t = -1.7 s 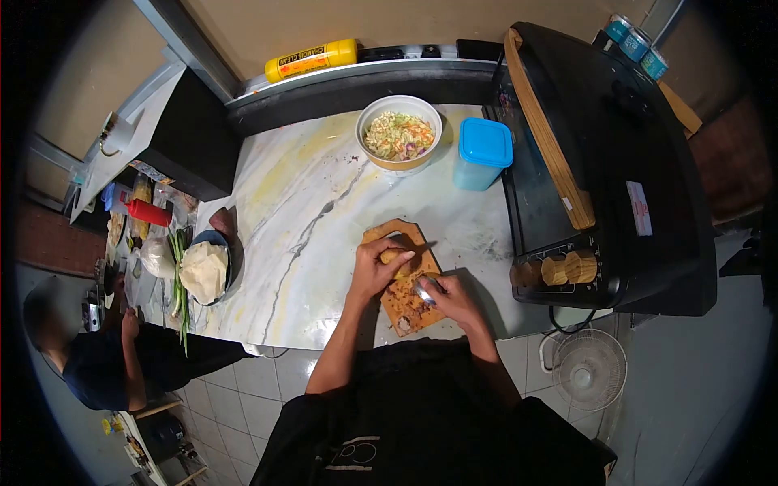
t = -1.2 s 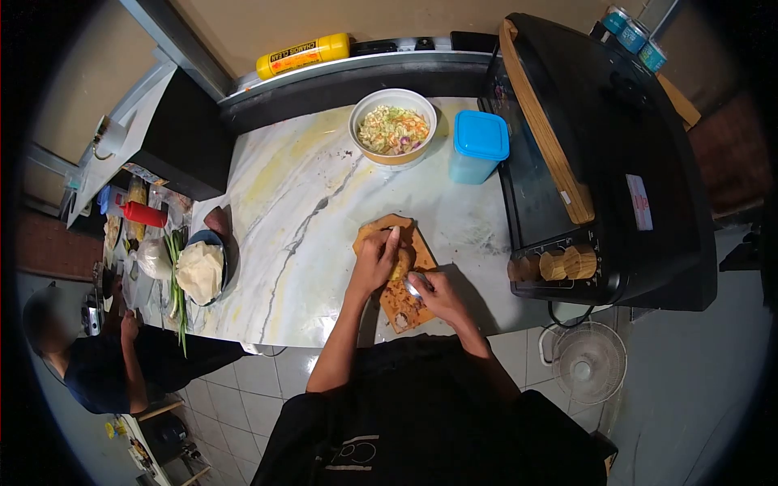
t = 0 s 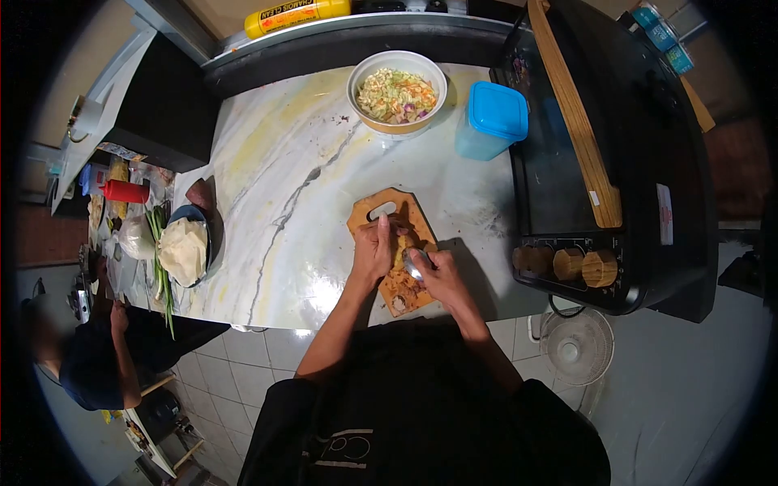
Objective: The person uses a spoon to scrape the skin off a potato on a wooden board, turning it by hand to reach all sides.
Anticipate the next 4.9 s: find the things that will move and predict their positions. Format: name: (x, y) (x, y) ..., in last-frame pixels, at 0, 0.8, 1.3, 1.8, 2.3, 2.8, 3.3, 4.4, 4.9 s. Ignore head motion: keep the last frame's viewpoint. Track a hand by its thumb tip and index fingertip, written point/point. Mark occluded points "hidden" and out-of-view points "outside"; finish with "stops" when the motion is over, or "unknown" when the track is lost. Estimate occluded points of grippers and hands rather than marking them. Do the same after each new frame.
metal spoon: (416, 266) (419, 274) (432, 265) (441, 257) (439, 246) (432, 250) (417, 255) stops
left hand: (384, 215)/(398, 234) (386, 215)/(395, 237) (388, 216)/(397, 230) (391, 215)/(401, 225) (397, 227)/(400, 218) (390, 221)/(404, 227) (407, 222)/(413, 219) (401, 220)/(406, 211) (402, 222)/(407, 212)
right hand: (409, 253)/(411, 270) (414, 258)/(417, 279) (416, 278)/(429, 250) (444, 273)/(442, 251) (439, 257)/(433, 242) (438, 260)/(430, 243) (427, 268)/(415, 241) stops

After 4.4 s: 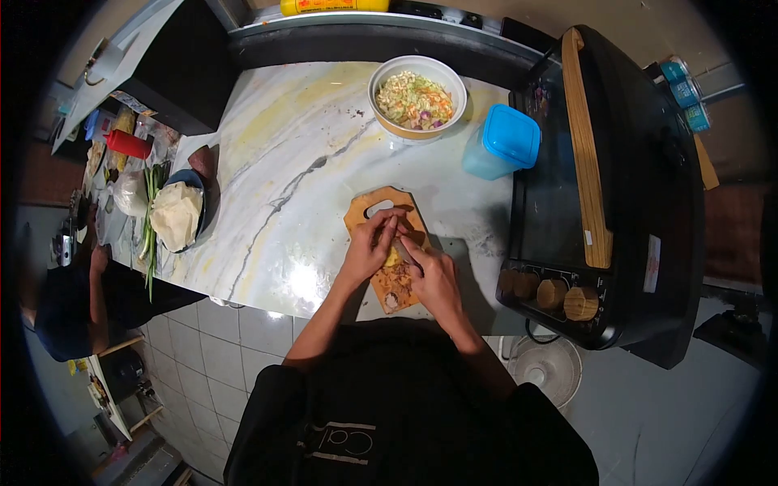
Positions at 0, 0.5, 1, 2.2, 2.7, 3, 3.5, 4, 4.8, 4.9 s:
metal spoon: (406, 256) (408, 258) (407, 260) (408, 276) (407, 276) (404, 280) (406, 270) (416, 274) (413, 275) (414, 263)
right hand: (416, 269)/(407, 239) (419, 271)/(409, 241) (418, 273)/(409, 244) (417, 294)/(411, 261) (419, 292)/(409, 262) (419, 297)/(408, 265) (420, 288)/(412, 258) (426, 288)/(422, 259) (421, 291)/(418, 261) (422, 280)/(419, 250)

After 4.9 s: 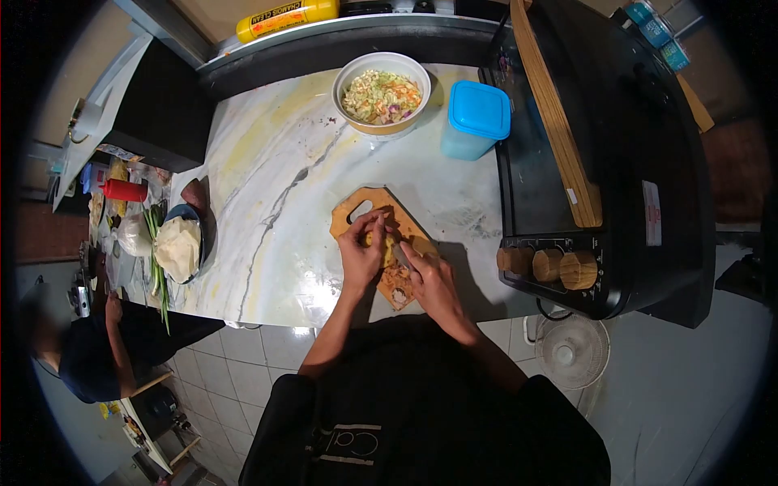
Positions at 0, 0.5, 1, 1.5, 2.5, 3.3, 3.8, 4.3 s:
potato: (384, 247) (384, 242) (386, 247) (387, 244) (386, 247) (385, 251) (369, 244) (374, 250)
metal spoon: (404, 256) (398, 262) (397, 278) (398, 267) (406, 269) (410, 247) (411, 250) (405, 257)
left hand: (384, 221)/(383, 216) (382, 218)/(382, 212) (382, 218)/(383, 212) (382, 220)/(383, 216) (382, 220)/(383, 219) (387, 245)/(383, 234) (354, 229)/(364, 229) (369, 228)/(363, 235)
right hand: (415, 272)/(407, 243) (409, 275)/(402, 245) (414, 288)/(400, 262) (412, 283)/(402, 253) (415, 283)/(406, 257) (418, 259)/(416, 241) (421, 246)/(422, 262) (399, 263)/(415, 270)

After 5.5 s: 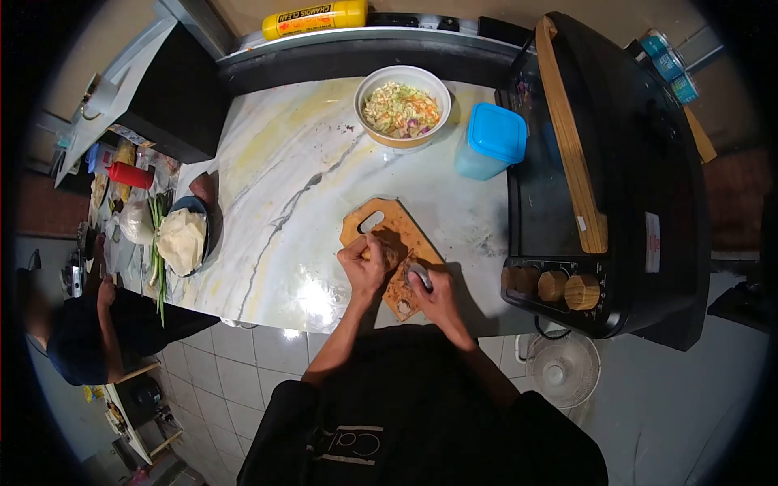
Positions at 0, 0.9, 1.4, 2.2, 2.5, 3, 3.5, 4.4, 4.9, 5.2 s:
metal spoon: (421, 276) (407, 273) (411, 273) (403, 265) (413, 274) stops
right hand: (408, 273)/(415, 276) (395, 274)/(404, 281) (400, 270)/(403, 273) (390, 264)/(397, 268) (401, 272)/(404, 271) (403, 267)/(414, 275) stops

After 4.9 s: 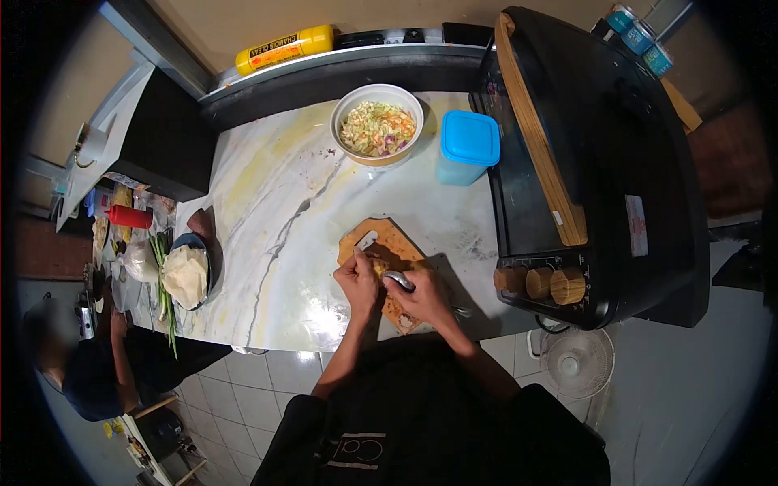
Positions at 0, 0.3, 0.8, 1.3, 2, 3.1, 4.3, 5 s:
left hand: (359, 247)/(376, 259) (361, 246)/(377, 259) (364, 245)/(377, 259) (389, 237)/(382, 243) (381, 241)/(370, 244) (390, 242)/(383, 249) stops

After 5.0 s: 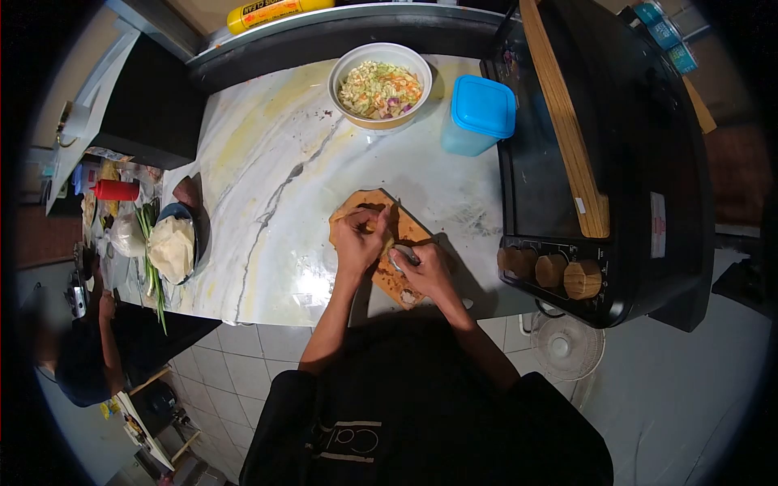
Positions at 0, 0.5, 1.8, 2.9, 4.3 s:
left hand: (386, 212)/(379, 218) (385, 211)/(378, 219) (389, 212)/(382, 221) (362, 210)/(386, 228) (363, 210)/(385, 229)
right hand: (391, 254)/(409, 264) (390, 253)/(407, 263) (383, 263)/(398, 263) (392, 250)/(407, 254) (387, 247)/(404, 247)

